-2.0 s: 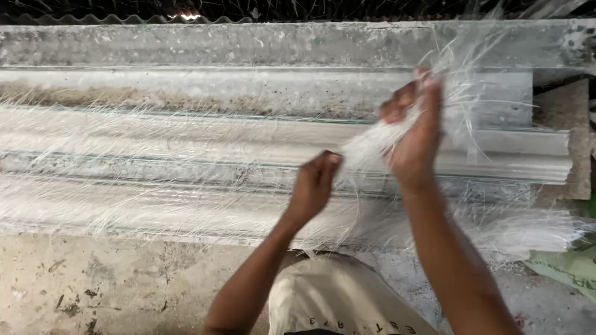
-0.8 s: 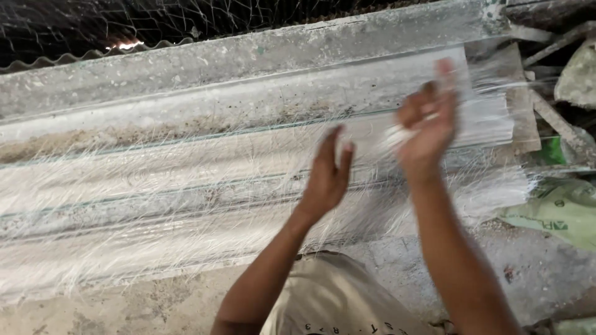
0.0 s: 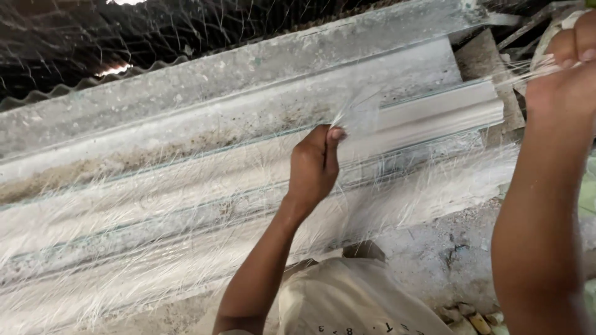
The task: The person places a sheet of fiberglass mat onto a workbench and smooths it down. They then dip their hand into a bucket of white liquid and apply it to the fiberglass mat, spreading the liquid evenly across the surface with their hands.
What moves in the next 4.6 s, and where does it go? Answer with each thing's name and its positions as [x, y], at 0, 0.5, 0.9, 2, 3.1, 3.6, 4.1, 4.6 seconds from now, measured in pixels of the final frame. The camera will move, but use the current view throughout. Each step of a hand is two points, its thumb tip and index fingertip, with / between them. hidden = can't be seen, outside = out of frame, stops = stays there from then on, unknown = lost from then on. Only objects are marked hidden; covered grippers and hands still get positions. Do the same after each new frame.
thin bunch of white fiberglass strands: [545, 69] [523, 86] [524, 48] [167, 106] hidden hidden hidden hidden
left hand: [339, 130]/[341, 136] [388, 119]/[372, 103] [363, 117]/[361, 119] [183, 292]/[164, 286] outside outside outside outside
right hand: outside/[595, 61] [530, 68]/[508, 47] [593, 1]/[577, 26] [143, 130]/[150, 126] outside outside outside outside

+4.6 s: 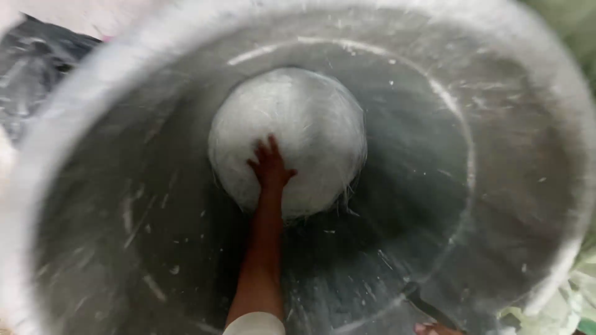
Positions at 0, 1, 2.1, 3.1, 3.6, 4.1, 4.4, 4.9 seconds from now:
thick folded bundle of white fiberglass strands: hidden [291, 294] outside outside outside outside outside outside
left hand: [295, 171]/[268, 136] [290, 285]/[298, 277] outside outside outside outside outside outside
right hand: [419, 326]/[421, 309] [281, 320]/[244, 260] outside outside outside outside outside outside

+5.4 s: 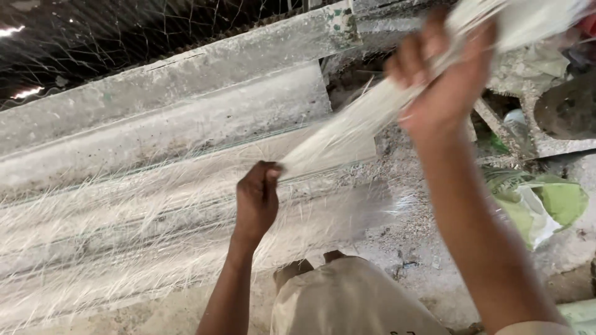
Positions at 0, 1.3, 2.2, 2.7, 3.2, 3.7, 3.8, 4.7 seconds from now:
thick folded bundle of white fiberglass strands: [419, 74] [513, 95] [475, 108] [544, 52] [454, 60] [428, 45] [406, 53] hidden
left hand: [278, 167]/[283, 167] [343, 138]/[334, 144] [335, 129]/[317, 111] [316, 127]/[310, 130] [323, 136]/[330, 132] [210, 154]/[209, 161] [196, 157]/[190, 163] [91, 217]/[80, 212]
right hand: [495, 21]/[444, 8] [594, 76]/[566, 62] [514, 91]/[493, 73] outside/[590, 26] [487, 33]/[466, 26] [467, 14]/[444, 1] [437, 28]/[410, 21] unknown

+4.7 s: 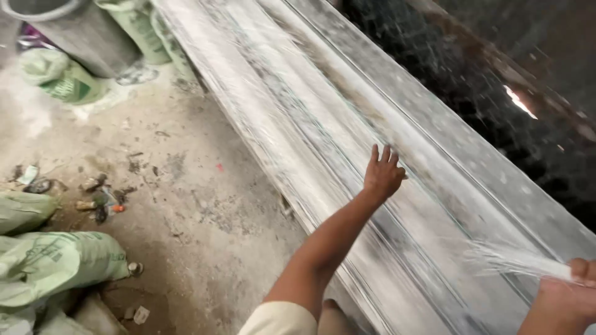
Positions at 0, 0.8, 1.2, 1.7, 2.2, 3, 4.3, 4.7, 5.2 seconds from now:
thick folded bundle of white fiberglass strands: hidden [447, 122] [312, 15] outside outside hidden hidden hidden hidden
small plaster-coated plastic scoop: hidden outside outside hidden hidden hidden [242, 33] [244, 28] outside
left hand: [400, 175]/[399, 164] [291, 51]/[294, 53] [253, 6]/outside outside outside [104, 16]/[109, 24] [234, 30]/[237, 37] [236, 33]/[236, 35] outside

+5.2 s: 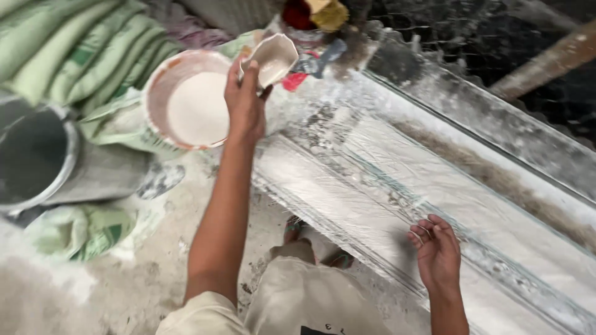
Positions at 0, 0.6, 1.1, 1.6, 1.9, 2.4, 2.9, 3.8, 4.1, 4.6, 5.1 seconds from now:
small plaster-coated plastic scoop: [271, 61] [219, 94] [234, 120] [226, 85] [267, 88] [388, 120] [386, 129] [490, 192] [581, 237] outside outside
left hand: [246, 67]/[240, 56] [214, 109]/[224, 87] [223, 102]/[225, 104] [196, 88]/[206, 80] [234, 79]/[250, 79] [379, 114]/[381, 114] [381, 126]/[379, 115] [510, 193]/[508, 174] outside outside outside
right hand: [438, 229]/[432, 219] [397, 206]/[390, 198] [401, 208]/[397, 199] [412, 209]/[407, 200] [433, 223]/[429, 215] [515, 290]/[511, 278] [536, 303]/[534, 292] outside outside outside outside

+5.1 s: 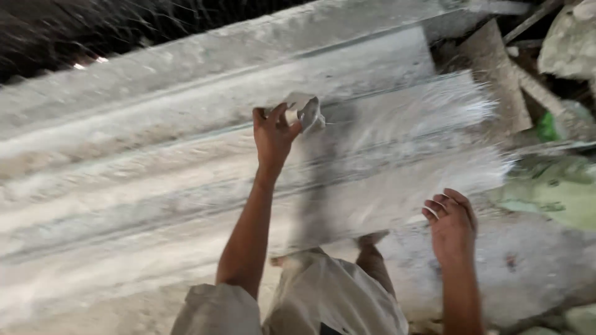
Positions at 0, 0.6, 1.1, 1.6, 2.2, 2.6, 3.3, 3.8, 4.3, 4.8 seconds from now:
small plaster-coated plastic scoop: [302, 112] [415, 80] [395, 96] [192, 146] outside outside outside outside outside outside
left hand: [297, 117]/[284, 102] [414, 86]/[403, 70] [395, 99]/[381, 85] [198, 148]/[176, 141] outside outside outside outside outside outside
right hand: [449, 203]/[446, 193] [508, 157]/[503, 151] [483, 141]/[478, 135] [353, 149]/[347, 145] [169, 183]/[163, 180] [45, 191]/[37, 190] outside outside outside outside

